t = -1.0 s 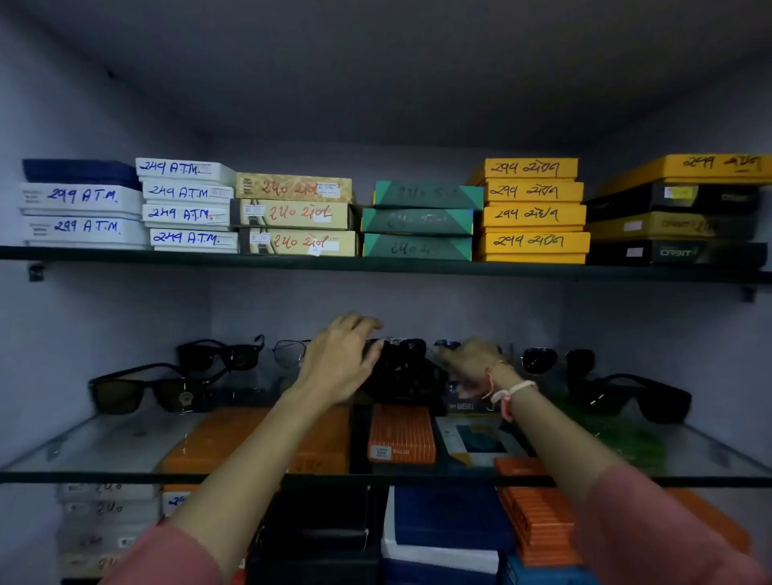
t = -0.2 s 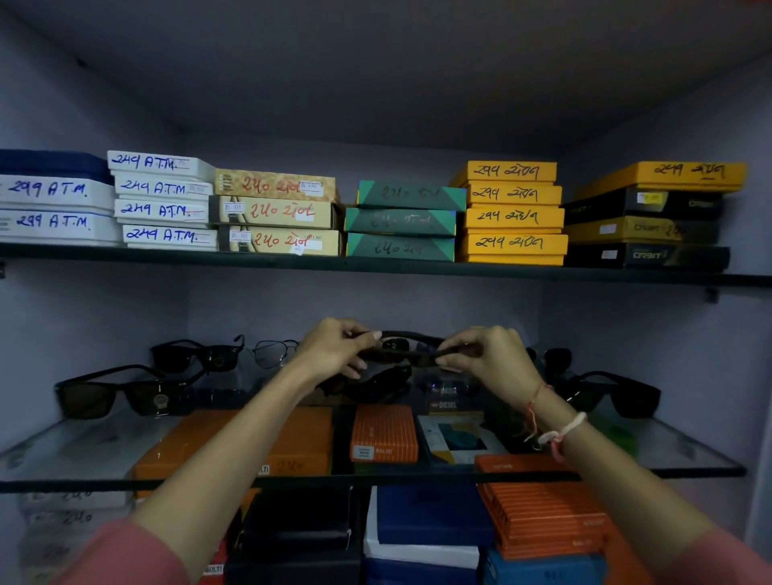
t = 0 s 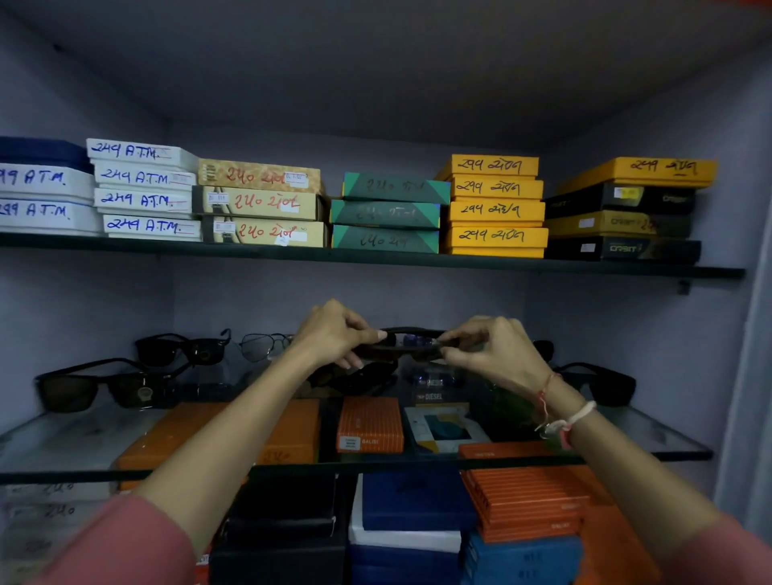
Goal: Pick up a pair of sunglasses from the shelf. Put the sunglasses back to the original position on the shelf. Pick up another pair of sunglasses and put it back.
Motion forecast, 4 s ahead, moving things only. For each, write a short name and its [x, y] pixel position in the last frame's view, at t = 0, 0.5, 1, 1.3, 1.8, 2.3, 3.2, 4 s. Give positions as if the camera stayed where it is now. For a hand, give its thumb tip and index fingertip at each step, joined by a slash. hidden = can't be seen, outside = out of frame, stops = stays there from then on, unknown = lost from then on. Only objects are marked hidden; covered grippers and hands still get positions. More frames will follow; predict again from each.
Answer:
dark sunglasses with brown lenses: [404, 347] [453, 350] [469, 373] [476, 380] stops
black sunglasses: [368, 381] [368, 381] [368, 381] [368, 381] [361, 379] [344, 368] [373, 381] [373, 381]
brown-tinted sunglasses: hidden hidden [328, 367] [328, 367] [316, 359] [312, 361] [303, 364] [275, 349]
left hand: [384, 335]/[375, 336] [412, 320]/[404, 336] [422, 350]/[407, 359] [417, 345]/[398, 359] [296, 368]/[302, 358] [324, 353]/[320, 351] [325, 345]/[304, 351] [259, 356]/[252, 350]
right hand: [445, 351]/[441, 343] [475, 337]/[495, 336] [511, 354]/[517, 361] [508, 352]/[517, 360] [398, 363]/[389, 359] [366, 353]/[379, 345] [409, 357]/[425, 350] [321, 300]/[332, 307]

